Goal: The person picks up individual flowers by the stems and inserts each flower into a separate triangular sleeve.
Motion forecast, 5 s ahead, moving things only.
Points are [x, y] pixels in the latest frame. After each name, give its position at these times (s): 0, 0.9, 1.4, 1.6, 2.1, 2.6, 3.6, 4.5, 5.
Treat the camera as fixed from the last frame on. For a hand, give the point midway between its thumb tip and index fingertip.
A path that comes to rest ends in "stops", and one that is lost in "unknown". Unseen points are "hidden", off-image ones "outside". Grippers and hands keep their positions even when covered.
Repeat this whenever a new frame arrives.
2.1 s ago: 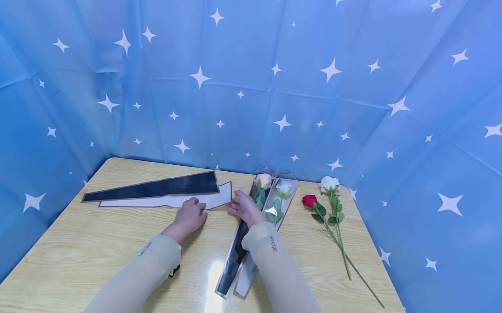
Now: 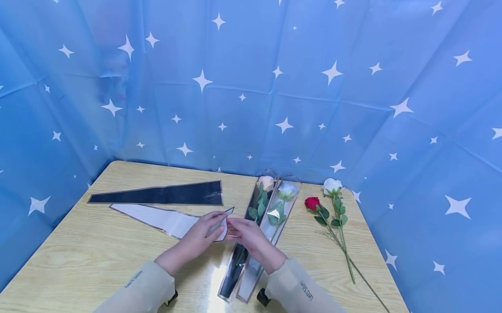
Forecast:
right hand: [234, 220] [234, 223] [238, 228] [237, 228] [236, 228] [236, 230] [264, 219] [348, 244] [351, 248]

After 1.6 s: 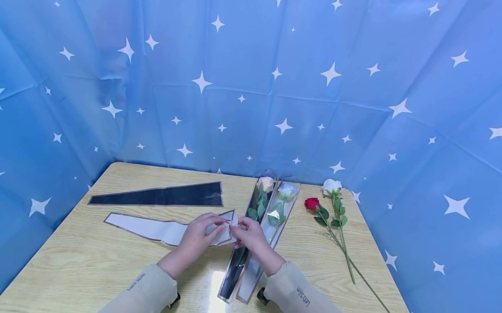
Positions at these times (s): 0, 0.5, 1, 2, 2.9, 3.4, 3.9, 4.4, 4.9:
red rose: [330, 230] [330, 230] [330, 230] [330, 230] [331, 231] [332, 231] [329, 231] [327, 229] [328, 212]
right hand: [236, 228] [236, 229] [236, 230] [264, 219] [348, 244] [351, 249] [351, 246] [348, 243] [341, 222]

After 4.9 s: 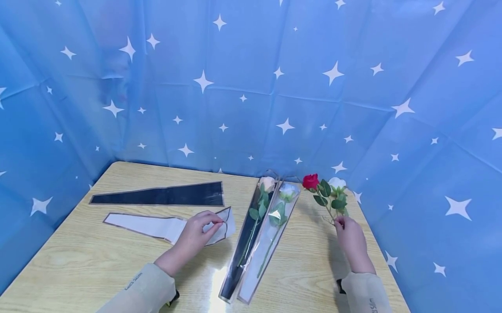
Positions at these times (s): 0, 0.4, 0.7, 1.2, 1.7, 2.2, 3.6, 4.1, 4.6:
red rose: [330, 213] [334, 197] [334, 198] [325, 201] [317, 203] [303, 207] [291, 208] [285, 211] [282, 216]
right hand: [343, 222] [340, 203] [339, 200] [331, 201] [324, 202] [310, 207] [293, 210] [287, 213] [285, 216]

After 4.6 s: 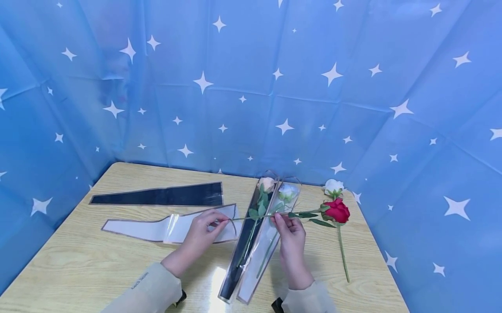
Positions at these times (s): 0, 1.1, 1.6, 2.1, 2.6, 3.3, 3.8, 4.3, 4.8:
white triangular sleeve: [174, 229] [175, 233] [175, 232] [175, 234] [177, 231] [176, 236] [176, 239] [177, 235] [178, 234]
red rose: [282, 216] [267, 214] [266, 215] [265, 216] [266, 215] [262, 217] [254, 220] [249, 221] [249, 220]
right hand: [284, 216] [270, 213] [269, 214] [268, 216] [272, 214] [267, 216] [258, 221] stops

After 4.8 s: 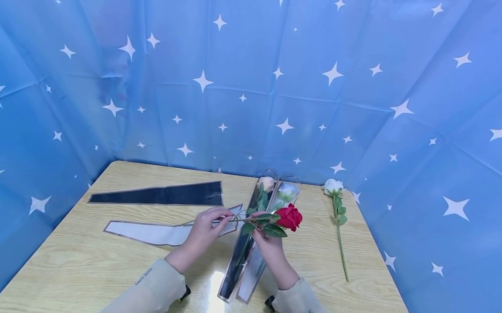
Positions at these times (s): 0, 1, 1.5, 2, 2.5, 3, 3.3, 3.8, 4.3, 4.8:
red rose: [249, 219] [248, 219] [244, 221] [245, 220] [244, 220] [241, 220] [240, 221] [237, 221] stops

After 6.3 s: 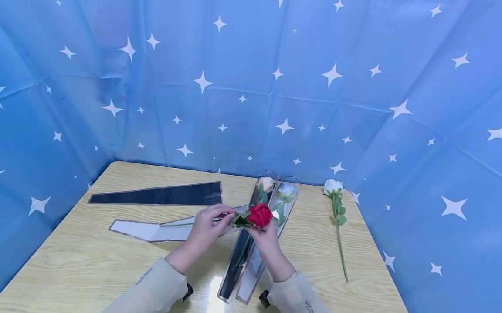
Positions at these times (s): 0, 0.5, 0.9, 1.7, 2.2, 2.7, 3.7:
red rose: [226, 220] [227, 219] [223, 215] [212, 215] [210, 215] [206, 217] [197, 218]
left hand: [241, 214] [236, 209] [234, 206] [238, 209] stops
right hand: [251, 217] [265, 213] [269, 219] [256, 222] [256, 222] [251, 225] [245, 228]

